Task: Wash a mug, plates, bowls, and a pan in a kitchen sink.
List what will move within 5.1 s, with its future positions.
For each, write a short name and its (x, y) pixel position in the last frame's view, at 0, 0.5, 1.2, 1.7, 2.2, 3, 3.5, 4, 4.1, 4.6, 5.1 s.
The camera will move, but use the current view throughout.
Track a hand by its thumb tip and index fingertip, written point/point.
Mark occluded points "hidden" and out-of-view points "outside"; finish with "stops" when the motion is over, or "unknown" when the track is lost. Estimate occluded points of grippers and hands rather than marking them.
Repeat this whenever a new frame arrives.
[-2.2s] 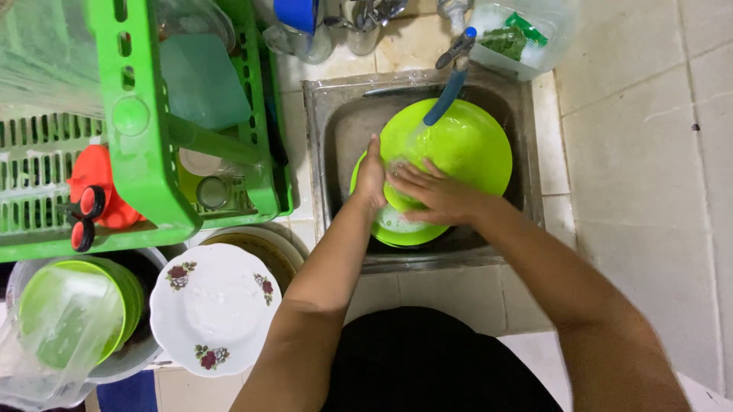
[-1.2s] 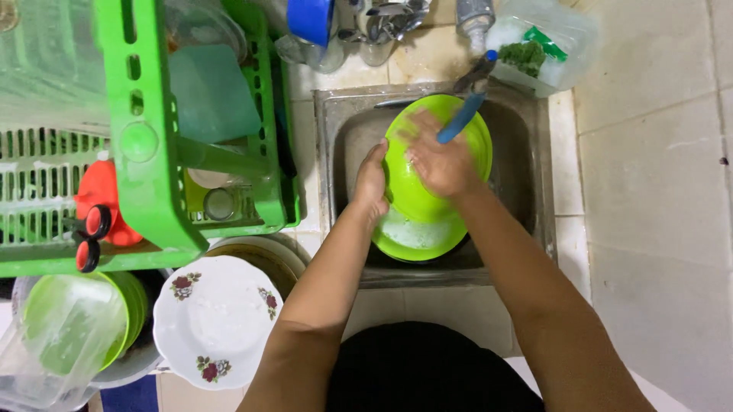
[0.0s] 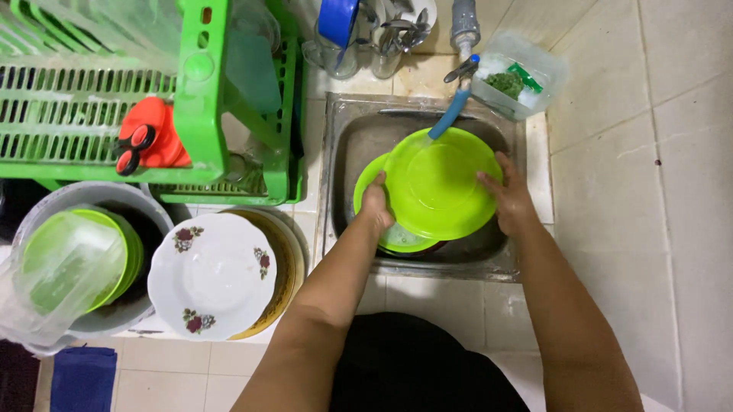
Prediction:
lime green plastic bowl: (443, 183) (473, 192) (345, 178) outside outside (134, 16) stops
lime green plastic bowl: (395, 212) (395, 212) (395, 212) (395, 212) (395, 212) (395, 212) (405, 166) (403, 171) (403, 170) (426, 172) (472, 194)
left hand: (381, 172)/(395, 177) (385, 177)/(390, 172) (259, 207)/(249, 188) (239, 231)/(239, 211) (248, 216)/(244, 191) (332, 217)/(335, 193) (374, 198)/(373, 182) (343, 174)/(360, 172) (340, 175)/(359, 175) (377, 195)/(372, 193) (387, 178)/(374, 175)
right hand: (476, 172)/(493, 149) (473, 192)/(512, 147) (366, 215)/(377, 167) outside outside outside (411, 222)/(402, 200) (408, 225)/(397, 209) (408, 225)/(400, 205) (458, 202)/(452, 186) (542, 200)/(526, 202)

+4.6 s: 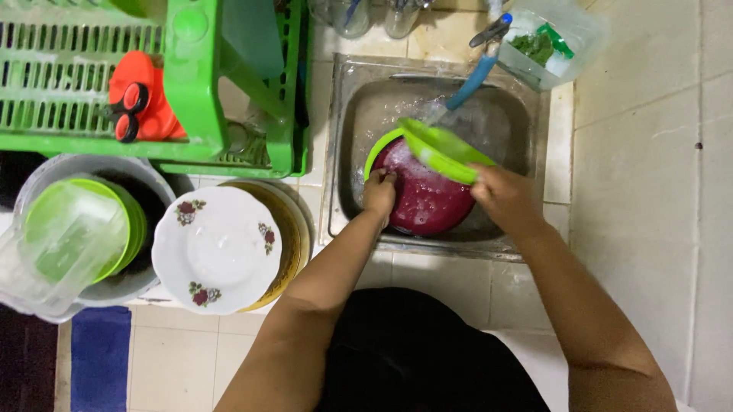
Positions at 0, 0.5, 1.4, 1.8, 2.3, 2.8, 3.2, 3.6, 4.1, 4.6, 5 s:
lime green plastic bowl: (447, 151) (491, 175) (454, 157) (467, 159) (454, 144) (456, 143) (458, 141) (455, 135) (444, 130) (451, 131) (460, 146)
left hand: (392, 173)/(386, 169) (404, 155)/(389, 151) (481, 147)/(476, 120) (459, 132)/(443, 124) (408, 113)/(427, 123) (400, 109)/(422, 122) (398, 108)/(420, 120) (399, 109)/(416, 119) (391, 113)/(407, 120) (406, 107)/(421, 108) (405, 115)/(432, 124)
right hand: (478, 183)/(473, 166) (563, 184)/(546, 185) (506, 173)/(497, 161) (523, 165)/(512, 157) (442, 131)/(445, 106) (439, 128)/(442, 107) (443, 132)/(439, 108) (419, 149)/(414, 126) (467, 152)/(490, 136) (458, 114)/(493, 97) (449, 113)/(454, 97)

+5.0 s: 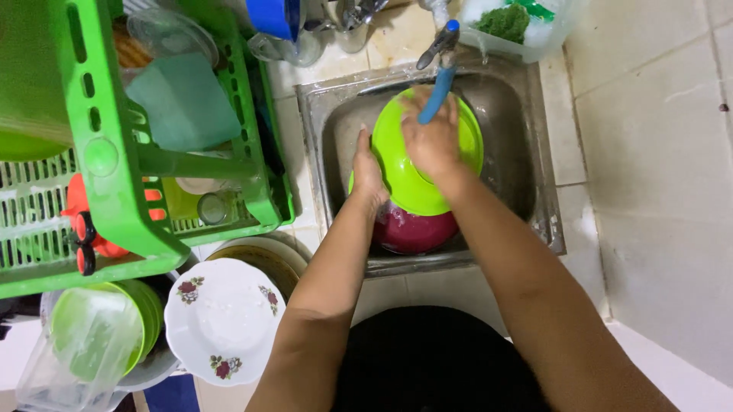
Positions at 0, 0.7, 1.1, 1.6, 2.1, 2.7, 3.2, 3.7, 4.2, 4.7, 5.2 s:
lime green plastic bowl: (427, 150) (412, 142) (427, 146) (484, 144) (470, 164) (440, 162) (432, 160) (447, 148) (459, 147) (436, 159) (416, 156)
left hand: (364, 129)/(398, 127) (348, 134)/(376, 128) (362, 132)/(389, 131) (410, 135)/(412, 138) (418, 146)/(432, 150) (396, 174)/(399, 133) (388, 169)/(394, 131) (437, 163)/(417, 139) (436, 183)/(440, 140) (392, 137)/(409, 139) (353, 138)/(380, 141)
right hand: (409, 115)/(411, 96) (445, 112)/(457, 84) (397, 195)/(385, 171) (503, 135)/(532, 101) (462, 218)/(448, 191) (396, 137)/(398, 96) (435, 126)/(447, 87) (491, 141)/(487, 155) (505, 158)/(496, 164) (438, 148)/(472, 110) (438, 188)/(433, 157)

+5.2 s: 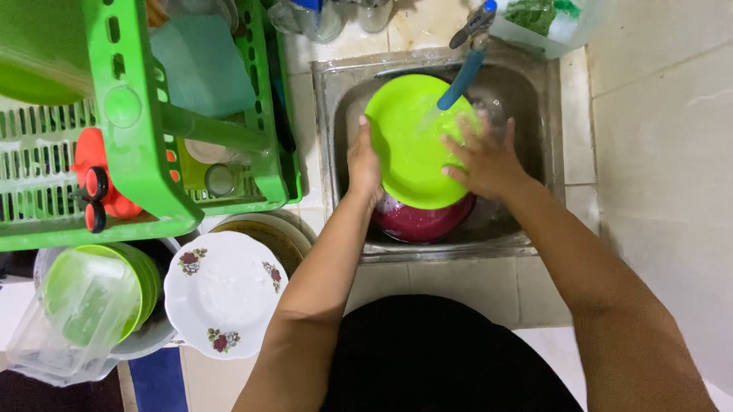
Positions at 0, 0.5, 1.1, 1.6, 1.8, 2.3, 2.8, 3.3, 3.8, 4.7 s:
lime green plastic bowl: (423, 142) (431, 141) (440, 145) (449, 146) (454, 154) (497, 149) (443, 140) (437, 140) (434, 140) (427, 137)
tap lever with blue cap: (473, 24) (473, 24) (473, 24) (473, 24) (473, 24) (473, 24) (454, 32) (446, 19) (449, 25) (459, 28)
left hand: (361, 119)/(387, 125) (360, 124)/(385, 125) (370, 122)/(395, 126) (370, 118)/(391, 122) (383, 113)/(416, 120) (423, 121)/(435, 124) (391, 124)/(406, 128) (386, 125)/(400, 131) (385, 126)/(400, 128) (377, 124)/(392, 126)
right hand: (443, 176)/(440, 144) (431, 198)/(416, 168) (437, 196)/(423, 163) (390, 167)/(391, 124) (467, 223)/(431, 193) (541, 122)/(545, 125) (471, 36)/(466, 21) (466, 27)/(466, 10) (467, 29)/(464, 16) (447, 104)/(464, 83)

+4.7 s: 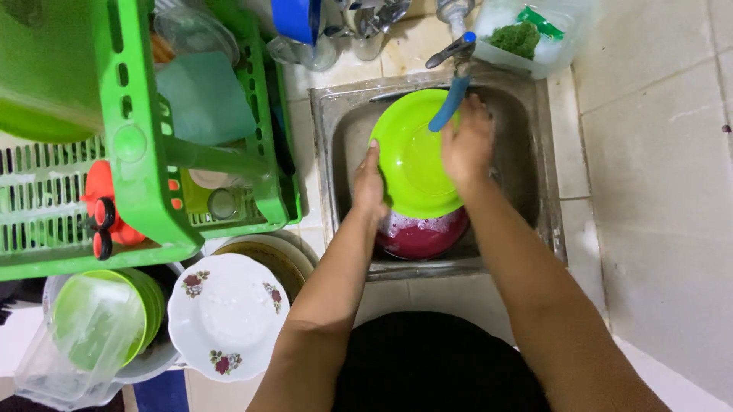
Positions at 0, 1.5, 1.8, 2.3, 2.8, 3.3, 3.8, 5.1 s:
lime green plastic bowl: (424, 153) (435, 158) (436, 159) (438, 159) (431, 157) (426, 150) (480, 147) (438, 167)
left hand: (375, 142)/(390, 143) (384, 142)/(398, 144) (383, 142)/(400, 144) (384, 142)/(398, 144) (376, 143)/(390, 143) (370, 135)/(388, 138) (401, 126)/(418, 135) (374, 148)/(397, 148)
right hand: (442, 122)/(458, 102) (460, 51)/(451, 51) (460, 52)/(450, 50) (456, 52)/(449, 51) (465, 105)/(476, 89) (386, 146)/(381, 129) (510, 133)/(530, 122) (442, 157)/(450, 115)

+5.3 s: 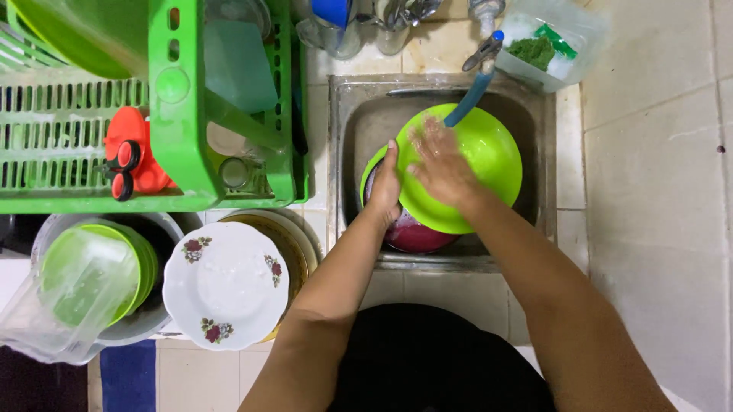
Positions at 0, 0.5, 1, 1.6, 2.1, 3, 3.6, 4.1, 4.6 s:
lime green plastic bowl: (458, 168) (462, 160) (477, 160) (461, 155) (436, 174) (404, 222) outside (123, 66) outside
tap lever with blue cap: (483, 51) (483, 51) (477, 49) (481, 54) (473, 36) stops
left hand: (390, 144)/(413, 147) (406, 145)/(418, 141) (461, 120)/(458, 130) (426, 124)/(431, 130) (403, 139)/(406, 145) (352, 158)/(371, 157) (342, 188)/(367, 189) (340, 205)/(362, 206) (346, 193)/(369, 187)
right hand: (410, 167)/(414, 129) (431, 184)/(422, 157) (480, 55)/(479, 41) (494, 48)/(485, 40) (441, 191)/(452, 166) (407, 251)/(422, 227) (54, 375)/(39, 359) unknown

